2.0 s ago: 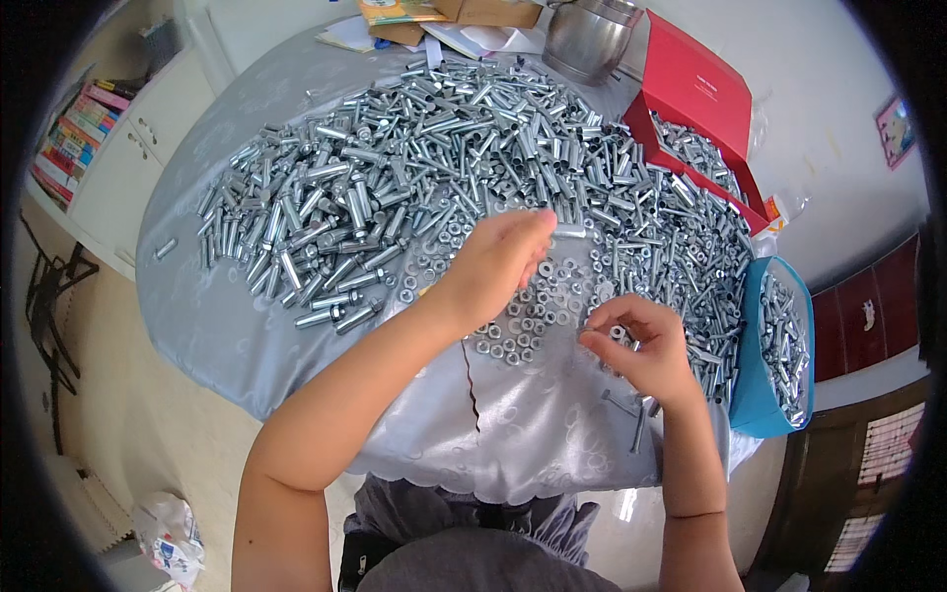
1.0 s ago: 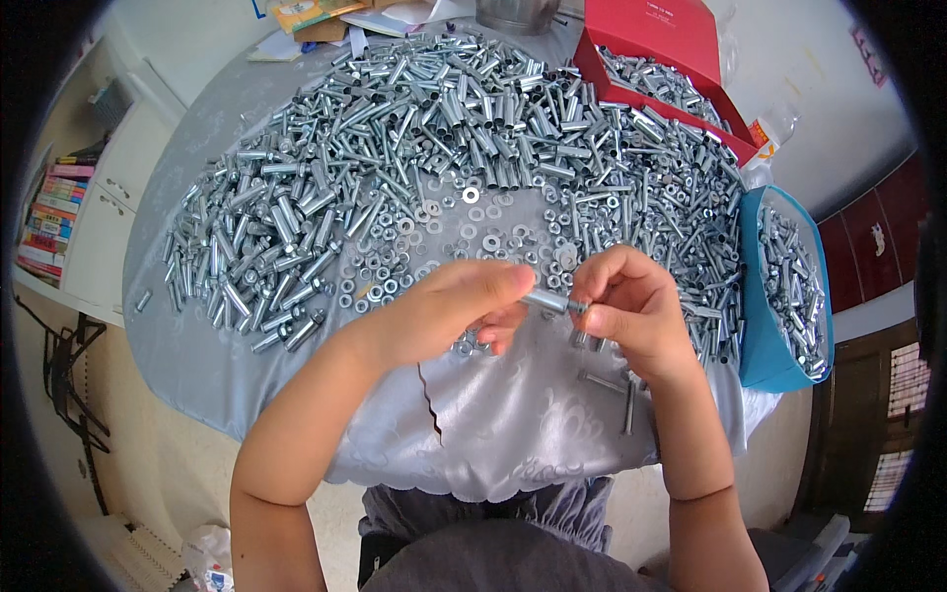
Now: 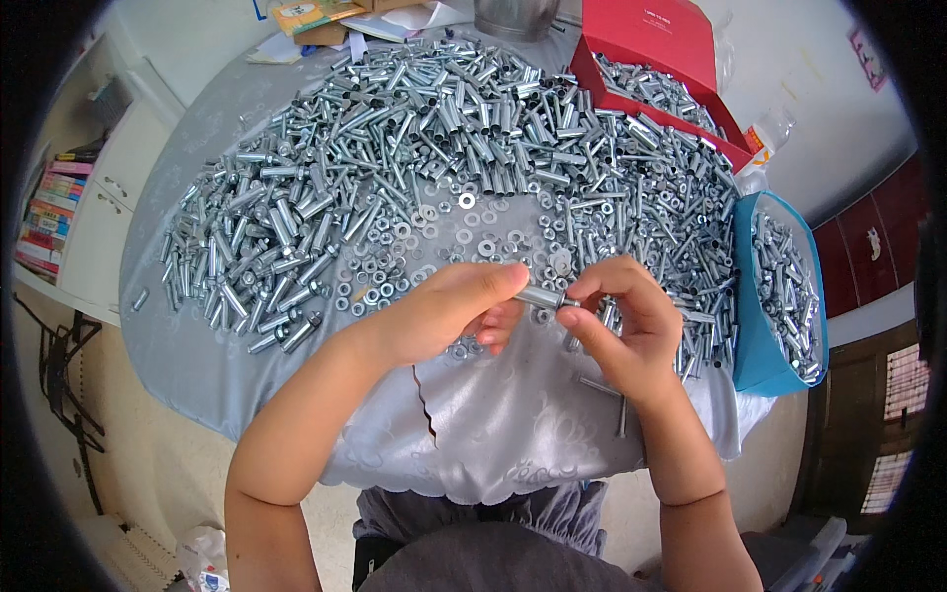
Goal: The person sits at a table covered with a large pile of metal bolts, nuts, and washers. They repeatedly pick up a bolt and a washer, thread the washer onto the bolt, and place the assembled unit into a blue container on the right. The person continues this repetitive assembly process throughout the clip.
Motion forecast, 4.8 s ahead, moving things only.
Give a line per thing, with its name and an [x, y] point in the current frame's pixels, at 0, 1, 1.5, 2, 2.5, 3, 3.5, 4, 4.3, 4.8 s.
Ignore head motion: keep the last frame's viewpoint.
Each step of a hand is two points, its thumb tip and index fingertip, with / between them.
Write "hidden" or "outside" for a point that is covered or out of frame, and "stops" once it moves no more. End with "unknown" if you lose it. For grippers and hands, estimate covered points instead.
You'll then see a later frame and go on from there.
silver bolt with sleeve: [536, 296] [516, 261] [531, 278] [542, 296] [543, 296] [545, 291] [545, 311] stops
silver hex nut: hidden [545, 303] [566, 281] [568, 304] [568, 301] [569, 299] [570, 321] [577, 320] stops
left hand: [520, 258]/[491, 317] [494, 217]/[464, 284] [514, 243]/[488, 303] [529, 276]/[513, 320] [530, 281]/[504, 324] [528, 273]/[516, 318] [530, 293]/[521, 330] [538, 296]/[523, 331] [537, 303]/[519, 326] [542, 330]/[525, 324]
right hand: [558, 317]/[577, 293] [559, 315]/[553, 290] [564, 290]/[570, 273] [558, 309]/[566, 326] [558, 303]/[570, 308] [557, 319]/[566, 295] [547, 342]/[563, 306] [554, 339]/[567, 299] [556, 350]/[565, 328] [568, 301]/[579, 316]

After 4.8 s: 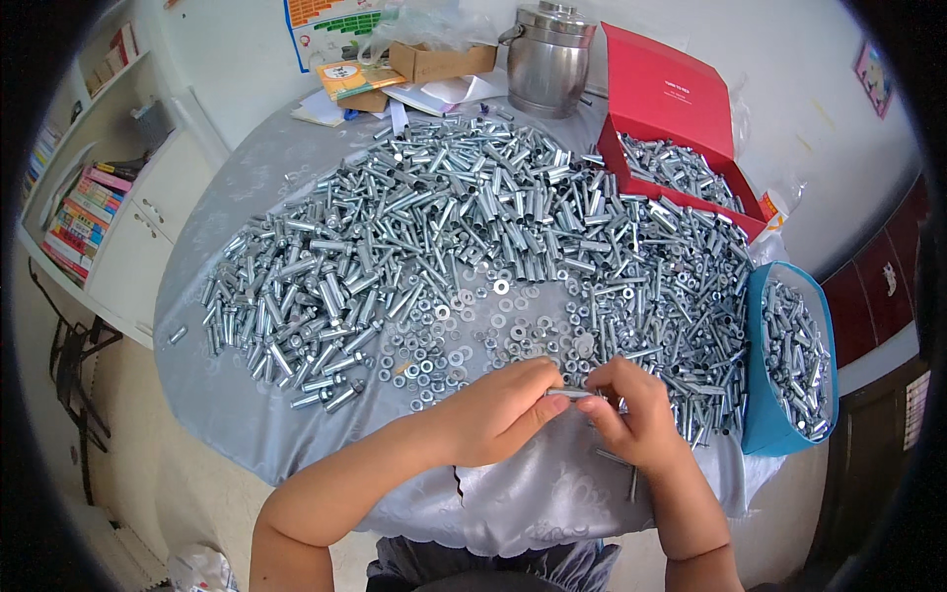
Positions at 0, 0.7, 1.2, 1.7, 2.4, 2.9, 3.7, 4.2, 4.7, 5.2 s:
silver bolt with sleeve: [568, 394] [575, 400] [570, 410] [575, 420] [566, 383] hidden hidden hidden hidden hidden
left hand: [563, 409]/[548, 403] [557, 410]/[559, 387] [557, 422]/[554, 398] [562, 434]/[545, 408] [554, 393]/[538, 368] [308, 229]/[345, 232] [446, 262]/[462, 283] [473, 273]/[482, 283] [486, 282]/[489, 290] [488, 286]/[493, 292]
right hand: [587, 385]/[596, 396] [575, 420]/[589, 423] [587, 407]/[580, 425] [584, 418]/[586, 424] [589, 403]/[583, 399] [648, 333]/[631, 355] [611, 320]/[619, 306] [560, 284]/[555, 221] [574, 280]/[571, 246] [581, 295]/[572, 246]

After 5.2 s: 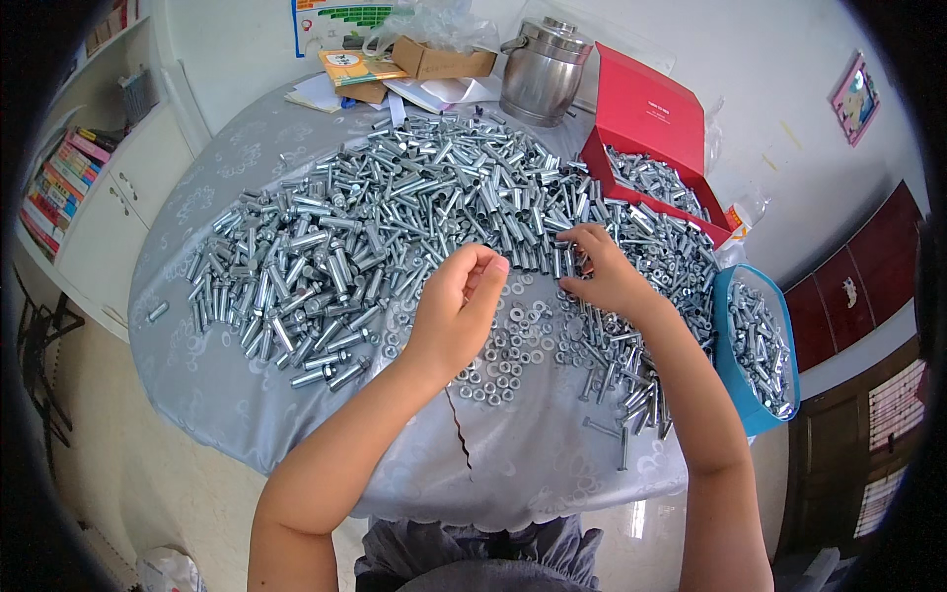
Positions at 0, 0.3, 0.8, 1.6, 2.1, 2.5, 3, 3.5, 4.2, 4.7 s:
handful of metal sleeves: hidden hidden [565, 238] [558, 254] [618, 321] [623, 331] hidden hidden hidden hidden
left hand: [503, 265]/[503, 273] [505, 264]/[505, 275] [500, 257]/[501, 265] [488, 249]/[489, 258] [492, 250]/[493, 261] [518, 284]/[512, 291] [563, 373]/[567, 360] [563, 383]/[569, 368] [560, 388]/[566, 372] [558, 389]/[562, 369]
right hand: [568, 285]/[562, 241] [576, 283]/[566, 234] [543, 262]/[562, 198] [552, 274]/[550, 238] [622, 335]/[623, 309] [640, 335]/[649, 299] [618, 352]/[611, 335] [593, 369]/[592, 353] [585, 389]/[586, 368] [584, 387]/[585, 372]

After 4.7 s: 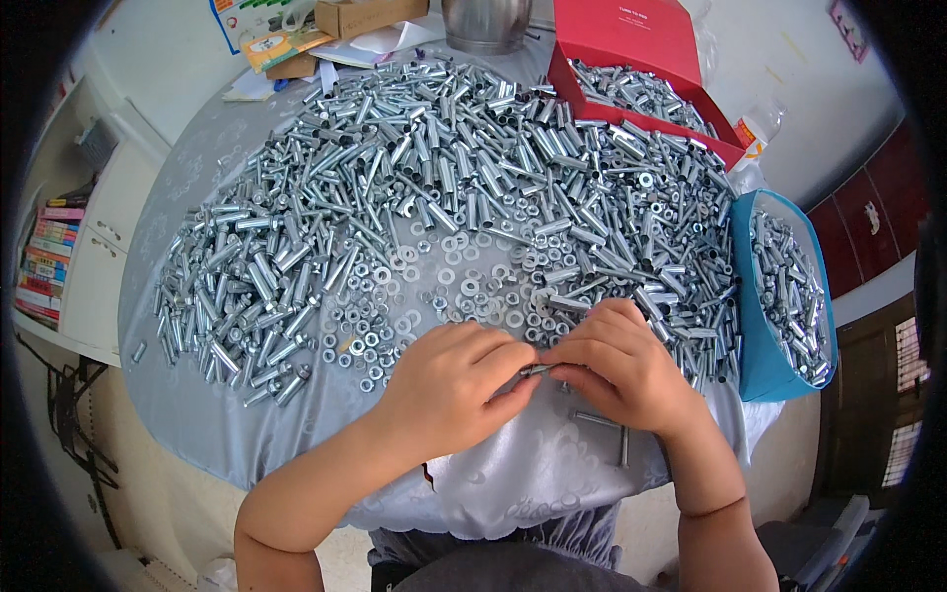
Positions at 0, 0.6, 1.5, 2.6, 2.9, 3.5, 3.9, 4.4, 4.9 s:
silver threaded bolt: [536, 370] [553, 346] [617, 300] [511, 298] [532, 332] [529, 352] [519, 366] [481, 305] [481, 304]
silver metal sleeve: hidden [569, 304] [569, 304] [569, 303] [573, 312] [552, 351] [523, 367] [486, 303] [488, 302]
left hand: [528, 381]/[527, 358] [510, 374]/[506, 350] [487, 327]/[506, 292] [483, 301]/[476, 354] [514, 338]/[500, 373] [523, 347]/[497, 387] [547, 361]/[525, 386] [466, 285]/[465, 334] [469, 284]/[463, 331]
right hand: [562, 376]/[560, 358] [573, 354]/[572, 335] [613, 317]/[607, 292] [591, 319]/[590, 296] [580, 334]/[580, 305] [567, 368]/[559, 337] [544, 393]/[552, 360] [589, 324]/[585, 309] [582, 348]/[591, 335]

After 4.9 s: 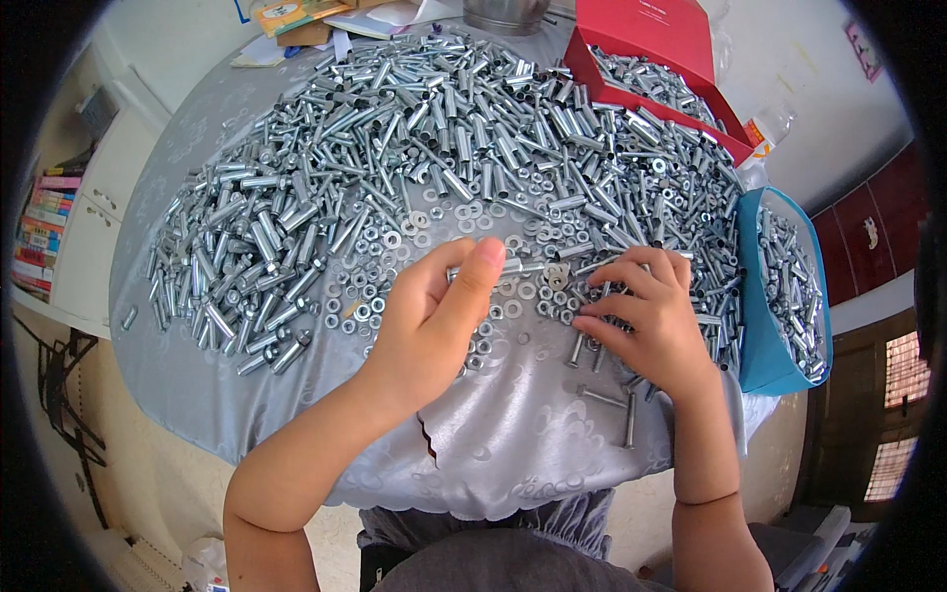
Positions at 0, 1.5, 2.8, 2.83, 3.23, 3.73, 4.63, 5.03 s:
silver threaded bolt: [502, 268] [536, 307] [543, 320] [537, 313] [525, 296] [526, 297] [546, 322] [543, 315]
silver metal sleeve: [509, 266] [543, 307] [557, 323] [552, 314] [536, 296] [537, 297] [556, 324] [551, 317]
flat metal washer: hidden [564, 311] [576, 327] [571, 317] [550, 297] [549, 297] [567, 325] [564, 318]
small spring washer: hidden hidden hidden hidden [525, 343] [544, 337] [583, 325] [579, 321]
left hand: [492, 246]/[480, 297] [534, 279]/[525, 332] [543, 301]/[527, 345] [535, 290]/[519, 338] [517, 265]/[496, 320] [521, 276]/[519, 316] [541, 303]/[525, 347] [532, 299]/[523, 341]
right hand: [592, 325]/[602, 312] [578, 334]/[577, 314] [552, 362]/[571, 334] [551, 359]/[566, 332] [546, 351]/[544, 334] [542, 358]/[545, 341] [583, 331]/[591, 316] [581, 337]/[586, 317]

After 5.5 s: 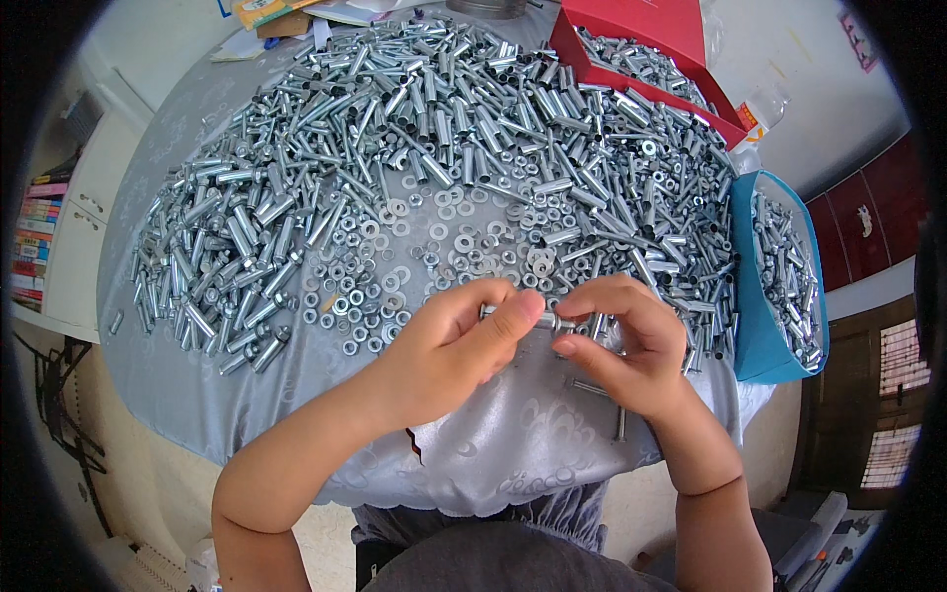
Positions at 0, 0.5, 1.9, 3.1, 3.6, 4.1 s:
silver threaded bolt: [531, 318] [514, 296] [528, 310] [538, 342] [521, 329] [539, 358]
silver metal sleeve: [543, 320] [524, 296] [537, 310] [546, 342] [528, 329] [546, 359]
flat metal washer: [553, 323] [538, 297] [549, 311] [563, 344] [544, 332] [562, 362]
small spring washer: [558, 324] [542, 297] hidden hidden hidden hidden
silver hex nut: hidden hidden [562, 319] [573, 344] [554, 335] [570, 365]
left hand: [527, 295]/[510, 344] [507, 268]/[491, 322] [521, 296]/[511, 334] [538, 332]/[508, 351] [516, 299]/[487, 347] [541, 332]/[501, 362]
right hand: [562, 341]/[571, 308] [561, 313]/[557, 285] [560, 333]/[565, 302] [557, 367]/[559, 334] [546, 359]/[555, 323] [554, 387]/[559, 353]

